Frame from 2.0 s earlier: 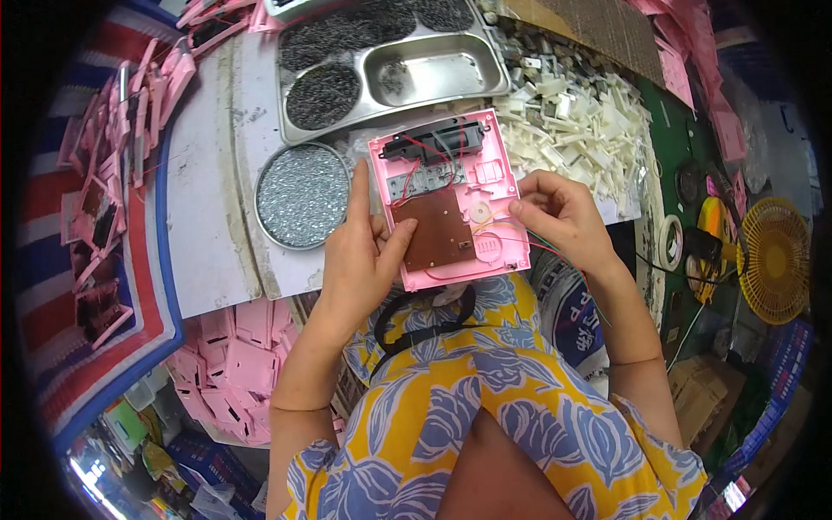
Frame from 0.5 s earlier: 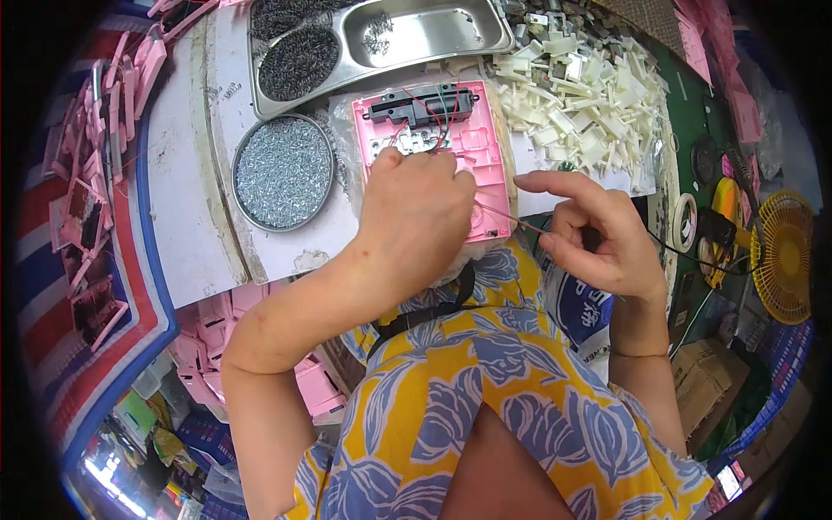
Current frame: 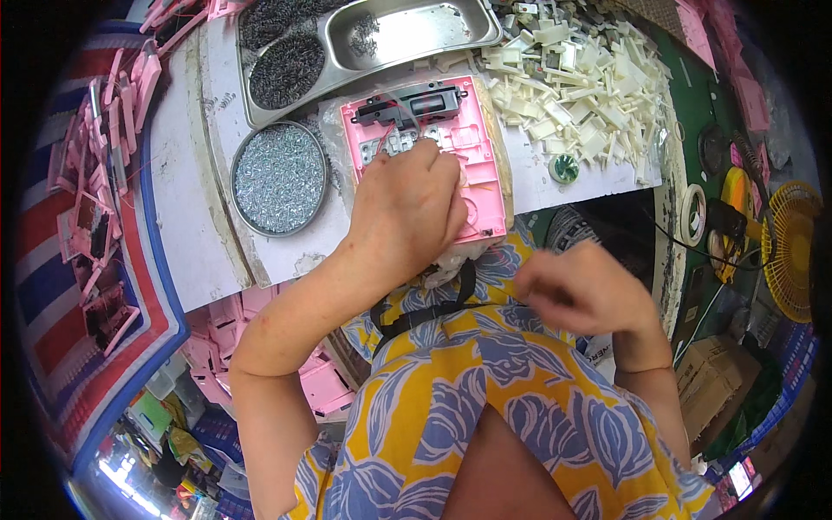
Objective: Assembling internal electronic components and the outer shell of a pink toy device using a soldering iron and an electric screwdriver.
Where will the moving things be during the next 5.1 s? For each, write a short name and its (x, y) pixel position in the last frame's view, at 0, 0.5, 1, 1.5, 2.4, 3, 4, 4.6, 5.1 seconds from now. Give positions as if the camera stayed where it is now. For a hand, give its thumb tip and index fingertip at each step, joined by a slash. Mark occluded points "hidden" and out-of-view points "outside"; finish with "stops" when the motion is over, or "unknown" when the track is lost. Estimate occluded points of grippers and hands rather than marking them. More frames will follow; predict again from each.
pink toy housing with circuit board: (429, 146) (424, 166) stops
left hand: (448, 197)/(447, 183) (446, 286)/(457, 271) (398, 276)/(390, 276) (395, 264)/(392, 250) (399, 262)/(404, 246) (392, 264)/(397, 243) (386, 269)/(397, 244) (352, 45)/(348, 38) (384, 9)/outside
right hand: (534, 302)/(522, 288) (471, 270)/(456, 231) (413, 260)/(412, 247) (463, 190)/(461, 170) unknown

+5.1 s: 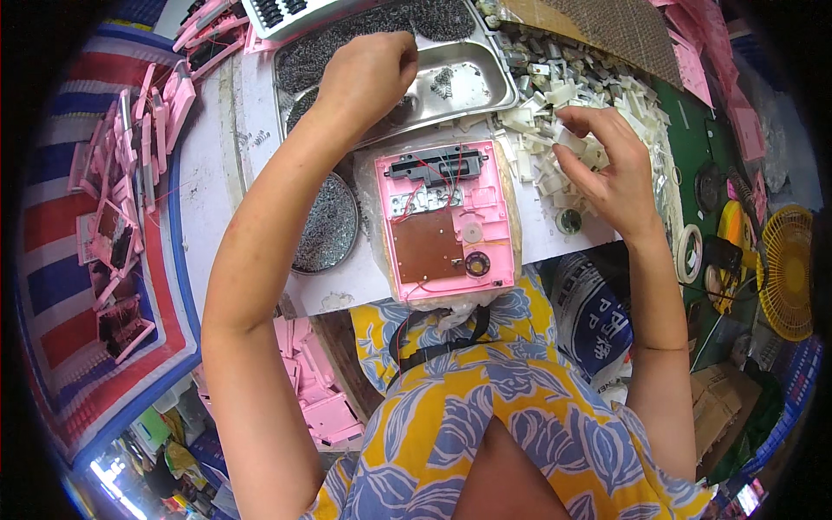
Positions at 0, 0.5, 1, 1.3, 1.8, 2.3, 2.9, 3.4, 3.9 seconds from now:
white plastic latch piece: hidden (553, 130) (544, 118) (478, 68) (487, 72) (497, 77) (476, 80) (453, 221) (545, 298)
left hand: (410, 65)/(407, 53) (420, 84)/(413, 73) (427, 78)/(417, 80) (433, 64)/(434, 76) (437, 60)/(394, 94) (429, 86)/(428, 103) (414, 82)/(417, 116) (425, 226)/(440, 227) (479, 311)/(490, 291)
right hand: (562, 147)/(564, 116) (546, 147)/(546, 113) (534, 135)/(528, 103) (448, 84)/(449, 71) (455, 80)/(457, 70) (449, 97)/(458, 82) (449, 91)/(461, 70) (465, 239)/(445, 199) (543, 316)/(533, 271)

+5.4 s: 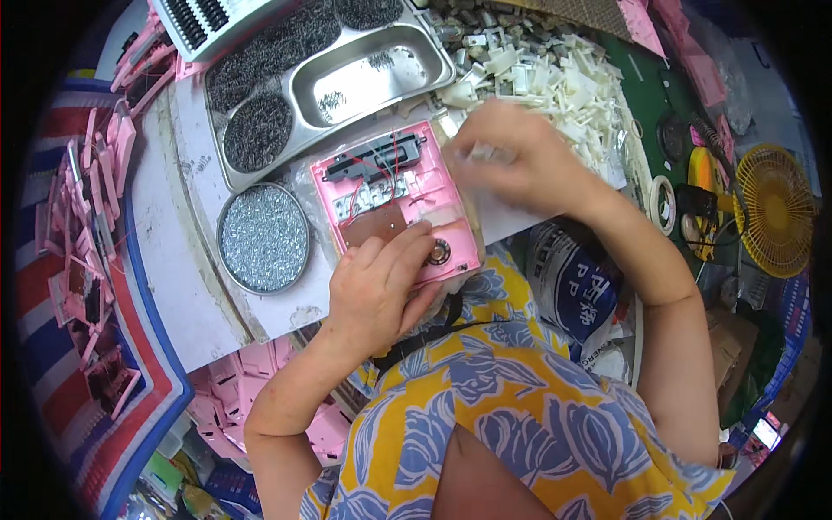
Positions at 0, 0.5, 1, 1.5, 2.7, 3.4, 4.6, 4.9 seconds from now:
small silver motor: hidden (488, 52) (459, 220) (533, 166) (544, 184) (552, 186) (466, 244) (465, 252)
brown cardboard sheet: (566, 13) (566, 13) (566, 13) (566, 13) (566, 13) outside (576, 16) (576, 16)
left hand: (432, 286)/(428, 236) (434, 267)/(414, 224) (462, 237)/(465, 230) (464, 16)/(441, 23) outside outside (448, 277)/(429, 243) (436, 273)/(425, 250)
right hand: (467, 174)/(465, 159) (475, 63)/(485, 43) (494, 222)/(471, 190) (552, 175)/(508, 127) (550, 204)/(544, 171) (559, 206)/(553, 172) (478, 272)/(453, 223) (467, 274)/(456, 219)

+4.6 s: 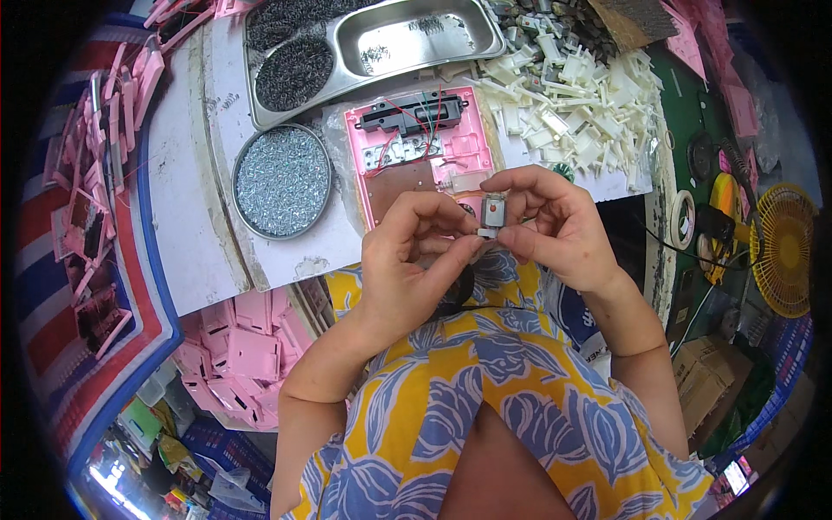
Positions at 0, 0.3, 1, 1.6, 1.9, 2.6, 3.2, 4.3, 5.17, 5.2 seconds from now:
small silver motor: (494, 212) (492, 220) (478, 248) (479, 227) (500, 202) (471, 146) hidden (467, 145) stops
left hand: (470, 244)/(456, 205) (457, 238)/(451, 211) (455, 259)/(449, 239) (448, 237)/(442, 225) (428, 194)/(413, 168) (393, 169)/(386, 162) (417, 162)/(407, 144) (368, 168)/(345, 146) (442, 151)/(443, 143) (448, 151)/(448, 144)
right hand: (502, 241)/(483, 188) (489, 243)/(488, 184) (491, 268)/(478, 244) (487, 243)/(482, 215) (511, 218)/(510, 192) (479, 157)/(474, 135) (437, 164)/(438, 152) (469, 163)/(470, 154) (745, 196)/(744, 195) (746, 195)/(744, 194)

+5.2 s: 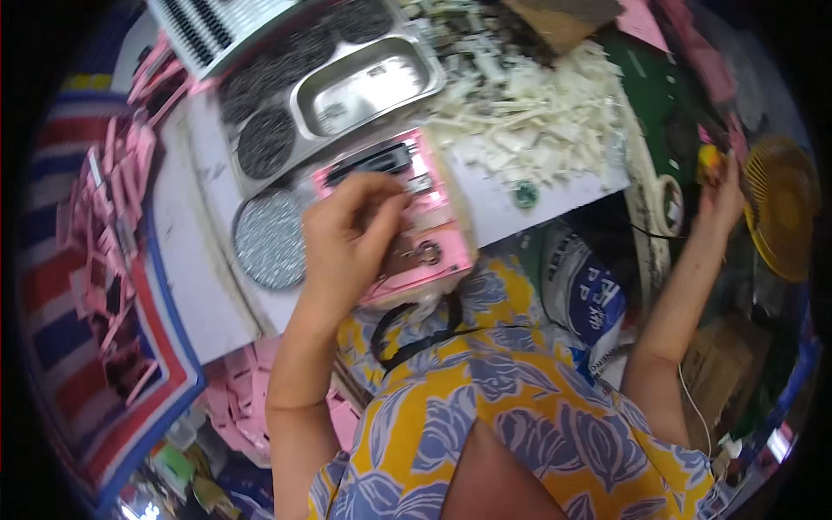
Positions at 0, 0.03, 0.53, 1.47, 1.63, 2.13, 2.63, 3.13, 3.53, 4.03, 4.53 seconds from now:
black soldering iron: (731, 162) (730, 154) (564, 181) (540, 232) (534, 230) (534, 227) (540, 223) (538, 227) (531, 228) (538, 222) (539, 218)
left hand: (392, 201)/(392, 193) (396, 199)/(396, 193) (400, 212)/(399, 203) (409, 204)/(404, 192) (408, 204)/(403, 193) (409, 202)/(404, 190) stops
right hand: (724, 152)/(722, 151) (725, 151)/(723, 151) (525, 205)/(543, 133) (509, 232)/(513, 204) (503, 232)/(506, 206) (502, 231)/(505, 205) (518, 225)/(519, 198) (507, 231)/(511, 204) (500, 233)/(502, 208) (512, 224)/(516, 199) (512, 215)/(514, 191)

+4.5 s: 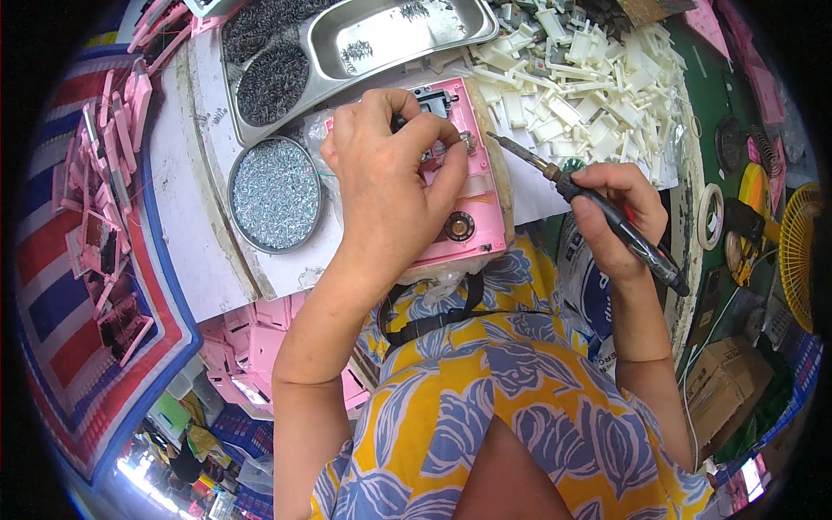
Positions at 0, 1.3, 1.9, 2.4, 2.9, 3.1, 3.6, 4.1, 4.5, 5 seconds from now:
black soldering iron: (601, 212) (580, 221) (568, 225) (594, 218) (586, 218) (589, 216) (576, 172) (467, 121) (570, 195) (548, 192)
left hand: (453, 154)/(445, 142) (453, 152)/(445, 142) (454, 152)/(444, 145) (452, 148)/(442, 144) (455, 150)/(442, 143) (417, 170)/(385, 148) (411, 161)/(403, 159) (408, 163)/(407, 160) (404, 148)/(392, 149) (398, 147)/(386, 148)
right hand: (571, 201)/(579, 174) (551, 210)/(559, 193) (542, 211)/(542, 203) (566, 206)/(573, 191) (557, 207)/(559, 189) (561, 204)/(565, 187) (533, 185)/(542, 134) (434, 146)/(412, 77) (524, 193)/(530, 152) (503, 191)/(504, 159)

